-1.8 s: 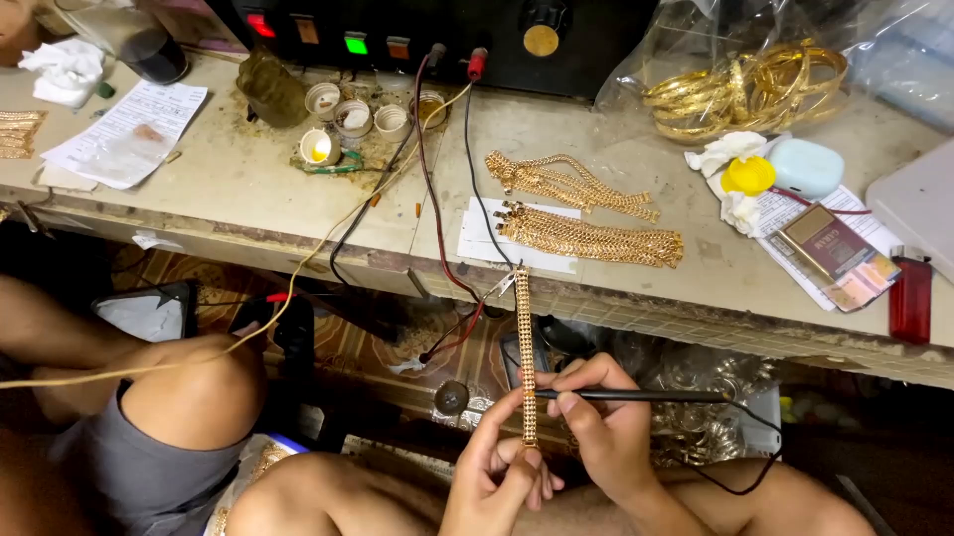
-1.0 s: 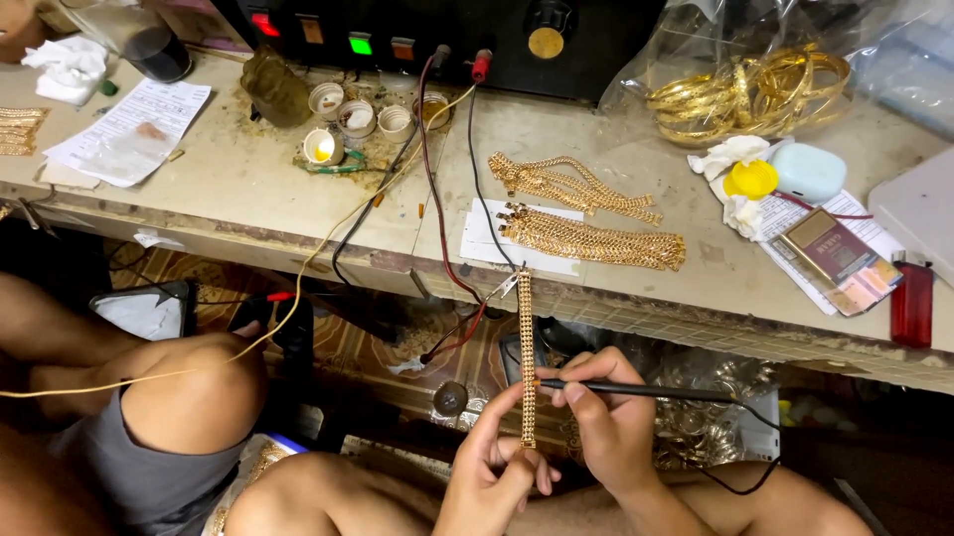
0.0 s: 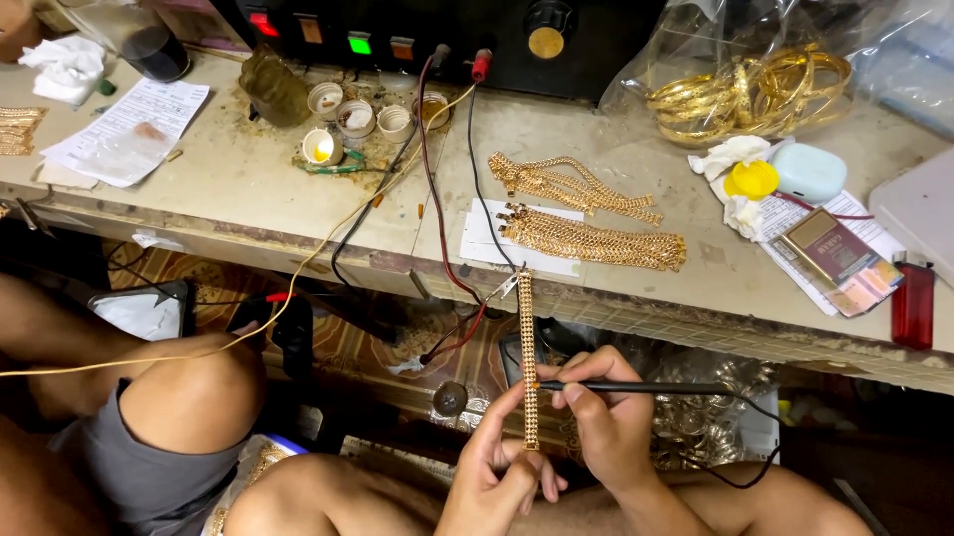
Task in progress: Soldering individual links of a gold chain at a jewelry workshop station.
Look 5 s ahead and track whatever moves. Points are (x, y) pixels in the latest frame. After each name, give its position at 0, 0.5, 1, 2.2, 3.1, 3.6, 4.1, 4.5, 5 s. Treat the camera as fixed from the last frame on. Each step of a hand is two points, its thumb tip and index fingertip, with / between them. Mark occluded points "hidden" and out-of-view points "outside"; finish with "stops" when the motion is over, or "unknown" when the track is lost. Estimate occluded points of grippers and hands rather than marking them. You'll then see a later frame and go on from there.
black wired pen tool: (635, 387) (634, 381) (633, 379) (631, 370) (630, 369) (629, 363) stops
right hand: (571, 384)/(567, 386) (568, 374)/(567, 378) (565, 373)/(564, 377) (564, 363)/(559, 368) (568, 366)/(567, 370) (562, 359)/(560, 361) (566, 359)/(566, 362) (568, 357)/(566, 360) (563, 352)/(559, 353)

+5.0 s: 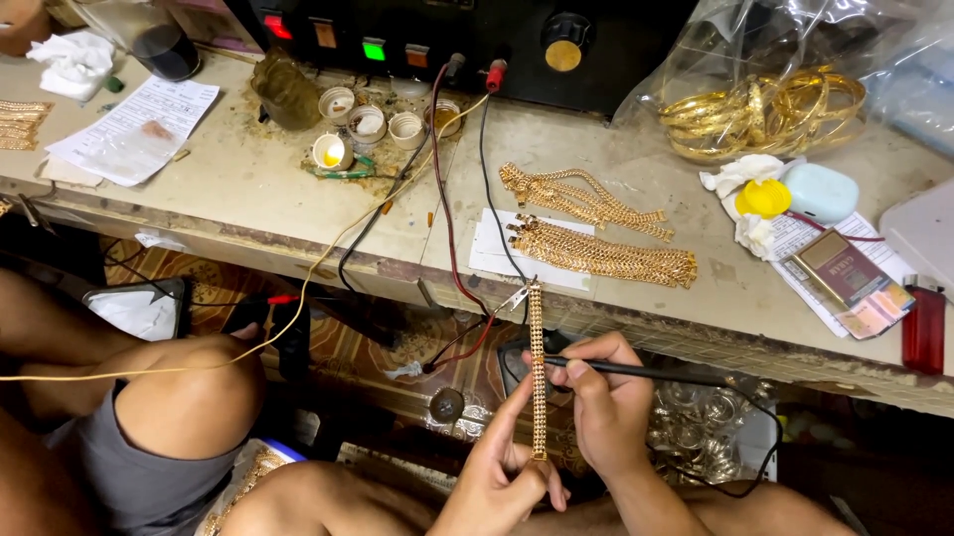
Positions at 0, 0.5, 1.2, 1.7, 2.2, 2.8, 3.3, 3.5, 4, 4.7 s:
right hand: (573, 363)/(568, 364) (574, 360)/(569, 362) (575, 358)/(572, 357) (572, 354)/(567, 353) (576, 353)/(573, 350) (570, 349)/(566, 340) (575, 347)/(573, 341) (575, 347)/(574, 343) (572, 341)/(568, 330) (572, 341)/(568, 331)

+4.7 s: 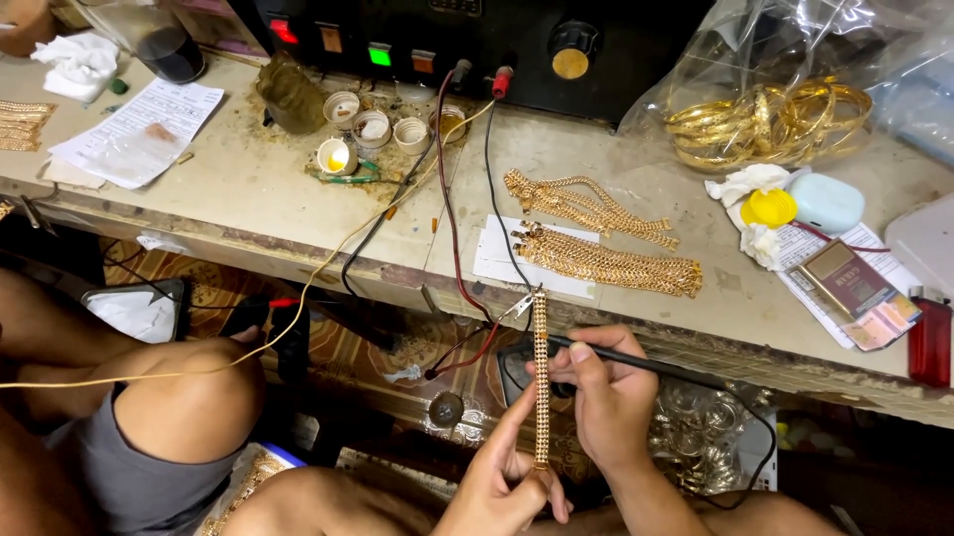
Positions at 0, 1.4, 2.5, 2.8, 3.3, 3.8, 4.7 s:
right hand: (576, 349)/(571, 338) (568, 346)/(568, 334) (574, 340)/(574, 328) (568, 339)/(568, 326) (573, 337)/(570, 325) (574, 338)/(572, 325) (566, 332)/(568, 316)

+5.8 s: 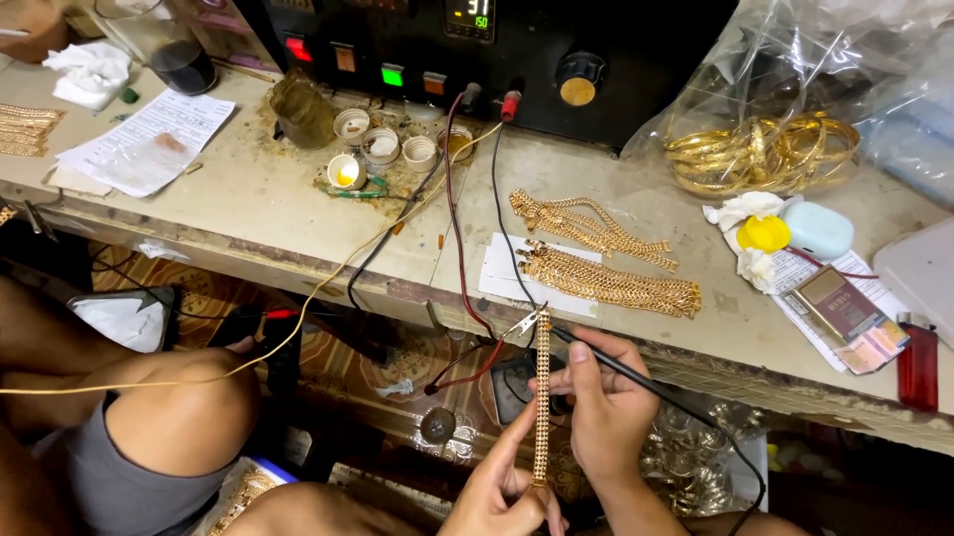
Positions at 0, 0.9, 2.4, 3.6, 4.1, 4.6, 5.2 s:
gold link bracelet: (543, 396) (520, 387) (527, 376) (461, 290) (439, 316) (468, 302) (601, 263)
black wired pen tool: (638, 380) (772, 286) (508, 507) (585, 311) (536, 304) (590, 299) (700, 274)
small crumpled white tissue: (756, 270) hidden (486, 451) (781, 281) stops
left hand: (551, 497)/(541, 396) (509, 466)/(504, 478) (507, 471)/(505, 482) (393, 311)/(408, 295) (362, 324)/(385, 318) (404, 292)/(426, 275) (518, 256)/(520, 247)
right hand: (573, 351)/(573, 335) (761, 269)/(758, 251) outside/(473, 479) (533, 317)/(518, 297) (522, 309)/(522, 313) (564, 288)/(563, 284) (682, 268)/(659, 237)

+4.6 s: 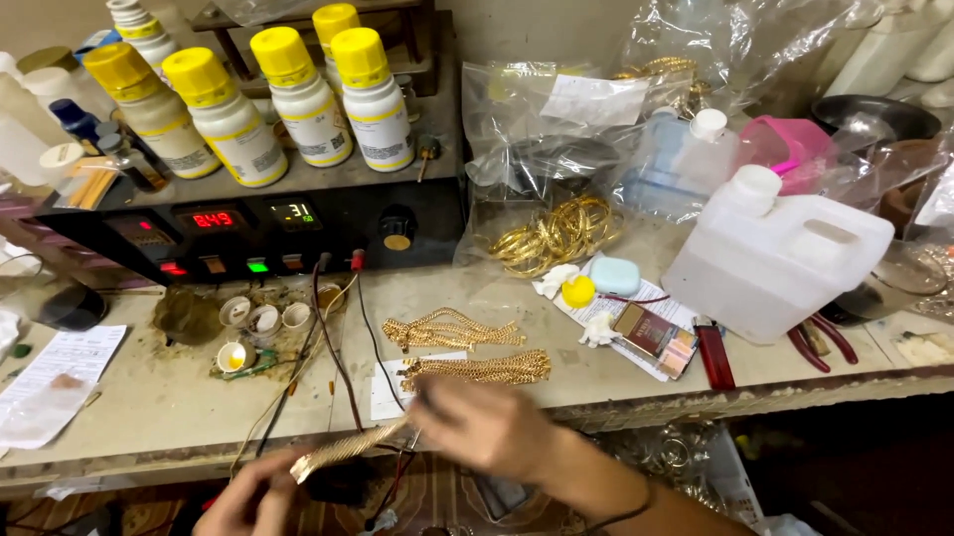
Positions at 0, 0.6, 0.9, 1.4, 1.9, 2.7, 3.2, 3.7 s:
gold link bracelet: (350, 445) (465, 364) hidden hidden hidden hidden hidden hidden
gold link bracelet: hidden hidden hidden (431, 327) (434, 486) (434, 491) (466, 474) (478, 484)
black wired pen tool: (440, 409) (544, 345) (535, 340) (489, 325) (494, 472) (462, 433) (448, 312) (244, 312)
left hand: (299, 453)/(319, 430) (392, 384)/(397, 374) (359, 423)/(365, 410) (358, 447)/(361, 421) (445, 512)/(443, 487) outside/(448, 506) outside/(471, 534) outside
right hand: (418, 407)/(413, 407) (531, 343)/(504, 327) (526, 334)/(501, 330) (436, 283)/(401, 284) (438, 464)/(416, 448) (418, 433)/(400, 423) (398, 303)/(399, 285) (216, 337)/(232, 336)

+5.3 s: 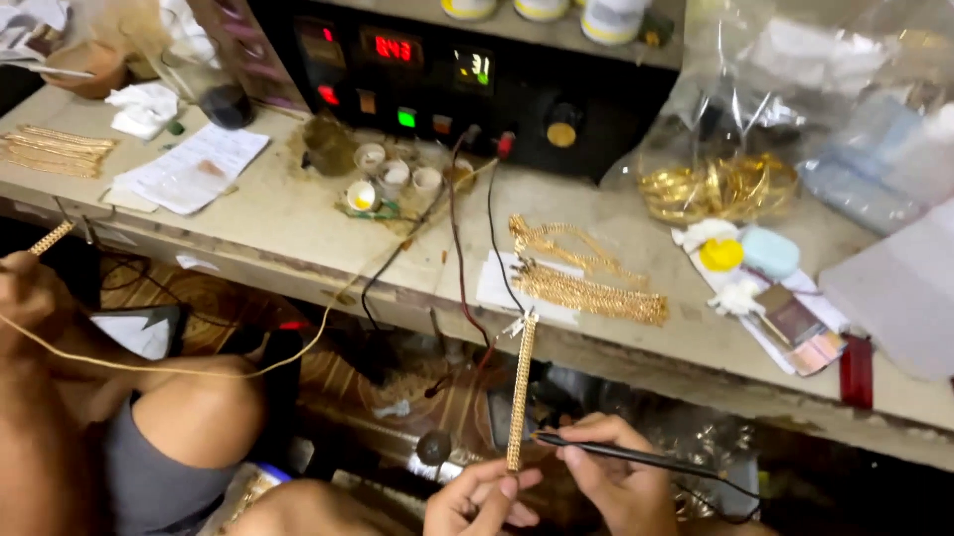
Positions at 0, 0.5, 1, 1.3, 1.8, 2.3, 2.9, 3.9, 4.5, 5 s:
gold link bracelet: (522, 392) (533, 396) (534, 400) stops
left hand: (435, 416)/(446, 417) (536, 488)/(542, 473) (539, 493)/(544, 474) (538, 493)/(543, 474) (538, 493)/(545, 474) (538, 496)/(544, 475) (540, 493)/(538, 453) (541, 495)/(542, 453) (543, 494)/(542, 448) (545, 496)/(542, 443)
right hand: (567, 451)/(563, 444) (569, 469)/(568, 469) (569, 473)/(567, 470) (569, 471)/(569, 470) (574, 470)/(572, 470) (577, 469)/(576, 469) (573, 455)/(570, 457) (578, 454)/(576, 457) (580, 447)/(581, 449) (577, 442)/(579, 445)

